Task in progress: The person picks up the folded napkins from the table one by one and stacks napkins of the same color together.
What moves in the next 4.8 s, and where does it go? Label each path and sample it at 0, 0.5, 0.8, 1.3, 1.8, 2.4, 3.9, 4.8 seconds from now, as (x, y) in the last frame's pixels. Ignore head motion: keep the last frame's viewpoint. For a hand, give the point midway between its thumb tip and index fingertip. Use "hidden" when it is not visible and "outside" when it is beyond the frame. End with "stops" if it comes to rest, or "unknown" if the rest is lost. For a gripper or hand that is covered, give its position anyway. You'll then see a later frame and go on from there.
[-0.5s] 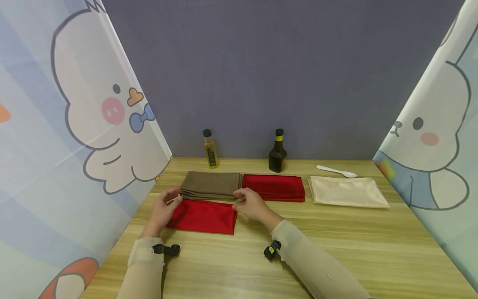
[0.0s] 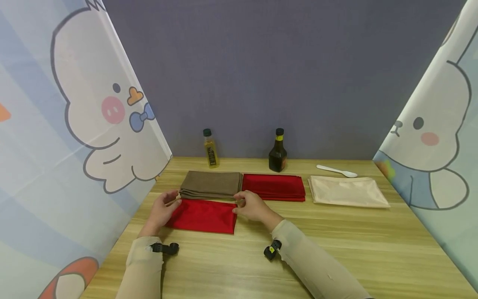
left hand: (174, 198) (175, 201) (177, 204) (181, 209) (183, 211) (185, 212) (184, 209) (184, 207)
right hand: (231, 208) (230, 210) (230, 212) (232, 215) (232, 217) (232, 220) (234, 214) (234, 203)

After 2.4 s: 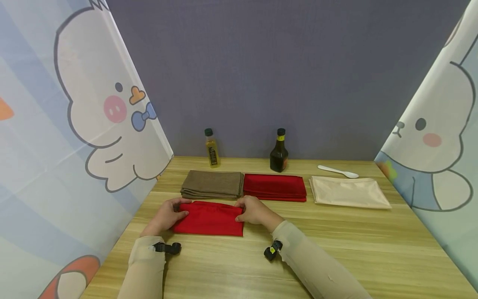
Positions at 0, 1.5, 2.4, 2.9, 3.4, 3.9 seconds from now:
folded red satin napkin: (210, 218) (211, 215) (213, 212) (215, 211) (218, 208) (223, 204)
left hand: (186, 211) (185, 209) (186, 206) (186, 207) (187, 203) (190, 199)
right hand: (233, 219) (235, 213) (235, 202) (237, 202) (240, 199) (247, 193)

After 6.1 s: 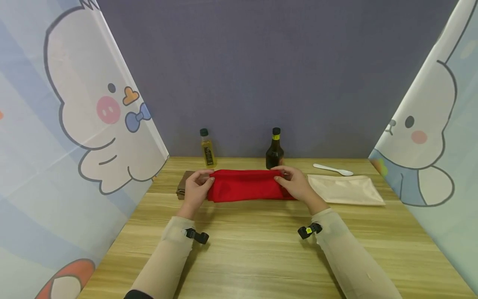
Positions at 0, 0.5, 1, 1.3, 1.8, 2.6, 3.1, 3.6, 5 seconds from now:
folded red satin napkin: (246, 185) (253, 182) (259, 182) (263, 182) (265, 182) (268, 184) stops
left hand: (211, 176) (220, 173) (228, 172) (230, 172) (233, 174) (238, 174) (244, 175) (245, 176) (250, 186)
right hand: (273, 175) (281, 173) (286, 173) (289, 173) (292, 173) (296, 175) (299, 178) (298, 179) (302, 180)

